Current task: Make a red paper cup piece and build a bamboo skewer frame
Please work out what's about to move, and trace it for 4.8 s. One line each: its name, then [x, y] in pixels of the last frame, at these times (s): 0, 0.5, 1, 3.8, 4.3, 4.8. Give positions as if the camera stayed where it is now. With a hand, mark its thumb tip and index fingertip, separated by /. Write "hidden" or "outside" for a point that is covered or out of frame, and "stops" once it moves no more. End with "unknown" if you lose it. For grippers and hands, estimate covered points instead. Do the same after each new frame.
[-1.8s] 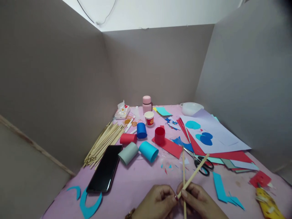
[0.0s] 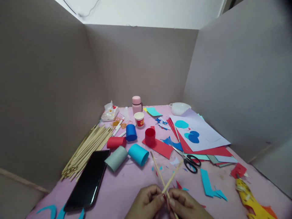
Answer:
bamboo skewer: [163, 192] [159, 196] [159, 197] [173, 187] [182, 196] [181, 196]
bamboo skewer: [167, 192] [170, 200] [169, 200] [168, 182] [188, 195] [185, 196]
bamboo skewer: hidden hidden hidden [98, 125] [155, 175] [164, 177]
bamboo skewer: hidden hidden hidden [96, 126] [152, 175] [162, 176]
left hand: [167, 194]/[167, 202] [168, 191]/[165, 196] [168, 191]/[164, 195] [101, 139]/[98, 139] [160, 184]/[158, 190] [168, 184]/[169, 189]
right hand: [170, 203]/[172, 213] [170, 194]/[164, 210] [168, 203]/[164, 212] [169, 191]/[169, 196] [177, 180]/[179, 184] [174, 177]/[175, 179]

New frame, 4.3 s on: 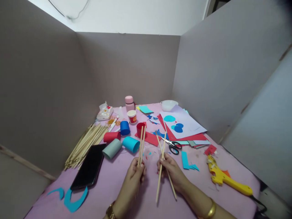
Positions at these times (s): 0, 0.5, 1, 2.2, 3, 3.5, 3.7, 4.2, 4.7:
bamboo skewer: [161, 167] [162, 168] [165, 178] [158, 181] [154, 184] [147, 188] stops
bamboo skewer: [166, 167] [165, 169] [169, 177] [161, 176] [160, 180] [168, 175] [169, 174] [166, 167] [168, 164]
bamboo skewer: [141, 156] [150, 159] [141, 171] [146, 180] [144, 178] [138, 173] [138, 174] [139, 174] [137, 172]
bamboo skewer: [140, 156] [148, 157] [138, 170] [141, 182] [140, 179] [136, 174] [136, 175] [136, 175] [134, 173]
left hand: [145, 161]/[145, 166] [152, 162]/[155, 167] [142, 176]/[145, 177] [141, 187]/[146, 186] [140, 183]/[144, 181] [137, 181]/[139, 177] [137, 181]/[139, 176] [136, 180]/[138, 176] [133, 180]/[136, 174]
right hand: [159, 157]/[161, 162] [157, 157]/[159, 159] [158, 166]/[162, 171] [155, 176]/[155, 177] [154, 179]/[156, 182] [161, 168]/[160, 165] [162, 169]/[160, 164] [164, 165]/[164, 159] [167, 161]/[165, 155]

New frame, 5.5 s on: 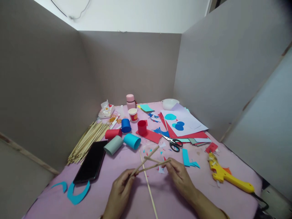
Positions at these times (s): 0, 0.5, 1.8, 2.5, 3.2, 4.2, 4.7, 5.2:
bamboo skewer: [148, 184] [148, 184] [148, 184] [148, 184] [148, 184] [136, 164] [135, 160] [137, 159]
bamboo skewer: [168, 165] [168, 166] [170, 163] [168, 162] [174, 153] [185, 151] [181, 149] [164, 155]
bamboo skewer: [141, 170] [142, 171] [160, 163] [163, 164] [169, 154] [183, 149] [180, 148] [157, 155]
bamboo skewer: [136, 171] [138, 171] [120, 177] [127, 183] [132, 172] [131, 163] [134, 159] [136, 159]
left hand: [134, 175]/[138, 173] [136, 178]/[140, 176] [116, 182]/[119, 173] [166, 164]/[167, 154] [130, 176]/[132, 179] [148, 155]/[148, 150] [134, 161]/[141, 152] [157, 163]/[162, 164]
right hand: [165, 164]/[162, 171] [166, 168]/[161, 171] [165, 160]/[161, 165] [164, 165]/[156, 165] [171, 153]/[167, 156] [183, 147]/[180, 150] [179, 147]/[176, 149] [161, 152]/[157, 154]

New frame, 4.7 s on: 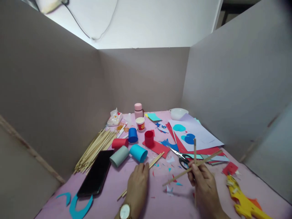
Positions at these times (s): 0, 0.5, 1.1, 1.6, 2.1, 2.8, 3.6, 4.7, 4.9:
bamboo skewer: [195, 168] [176, 174] [188, 185] [180, 167] [185, 162] [168, 177] [167, 180] stops
bamboo skewer: [194, 167] [167, 172] [160, 171] [157, 171] [157, 170] [165, 180] [166, 180] [168, 183] [168, 180]
left hand: [141, 176]/[149, 166] [167, 183]/[172, 184] [161, 179]/[164, 176] [159, 179]/[162, 175] [160, 182]/[162, 176] [164, 187]/[168, 187] [166, 185]/[170, 182] [166, 186]/[171, 188] [167, 186]/[172, 185]
right hand: [193, 166]/[188, 167] [172, 170]/[167, 171] [182, 164]/[175, 161] [179, 166]/[177, 177] [179, 169]/[174, 172] [169, 182]/[163, 188] [169, 184]/[165, 190] [168, 183]/[162, 174] [168, 180]/[162, 181]

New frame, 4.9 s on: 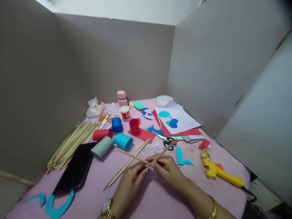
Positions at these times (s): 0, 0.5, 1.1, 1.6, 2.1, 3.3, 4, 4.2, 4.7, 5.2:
bamboo skewer: [150, 164] [150, 164] [153, 164] [148, 166] [149, 167] [143, 157] [148, 156] stops
bamboo skewer: [151, 164] [156, 160] [155, 162] [150, 164] [149, 167] [144, 156] [149, 156] [148, 158] stops
left hand: [150, 169]/[155, 167] [131, 153]/[136, 151] [155, 162]/[149, 155] [149, 166]/[146, 161] [147, 170]/[148, 161] [142, 159]/[143, 157] [145, 162]/[149, 159] [140, 157]/[141, 153] [137, 146]/[142, 143] [139, 150]/[143, 148]
right hand: [151, 163]/[146, 165] [150, 164]/[146, 165] [152, 166]/[144, 170] [147, 174]/[140, 172] [149, 171]/[141, 172] [160, 152]/[154, 154] [144, 157]/[136, 156] [145, 158]/[137, 155] [146, 161]/[138, 161] [146, 161]/[139, 164]

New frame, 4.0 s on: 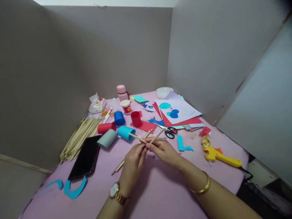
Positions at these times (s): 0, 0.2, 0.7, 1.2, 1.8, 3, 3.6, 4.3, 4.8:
bamboo skewer: [149, 144] [148, 144] [147, 145] [148, 145] [148, 140] [147, 141] [144, 140] [144, 141] [147, 142]
bamboo skewer: [150, 144] [148, 145] [149, 148] [150, 147] [150, 144] [146, 143] [146, 139] [145, 140] [147, 145]
left hand: [146, 149]/[150, 147] [141, 145]/[142, 142] [137, 134]/[142, 132] [139, 139]/[143, 137] [147, 138]/[151, 137] [148, 141]/[150, 143] [147, 142]/[150, 142] [148, 143]/[154, 135] [151, 147]/[156, 136]
right hand: [145, 145]/[137, 144] [146, 146]/[138, 144] [147, 148]/[140, 149] [147, 148]/[141, 152] [145, 148]/[141, 150] [149, 148]/[144, 150] [145, 142]/[143, 148] [145, 143]/[147, 151] [147, 144]/[142, 145]

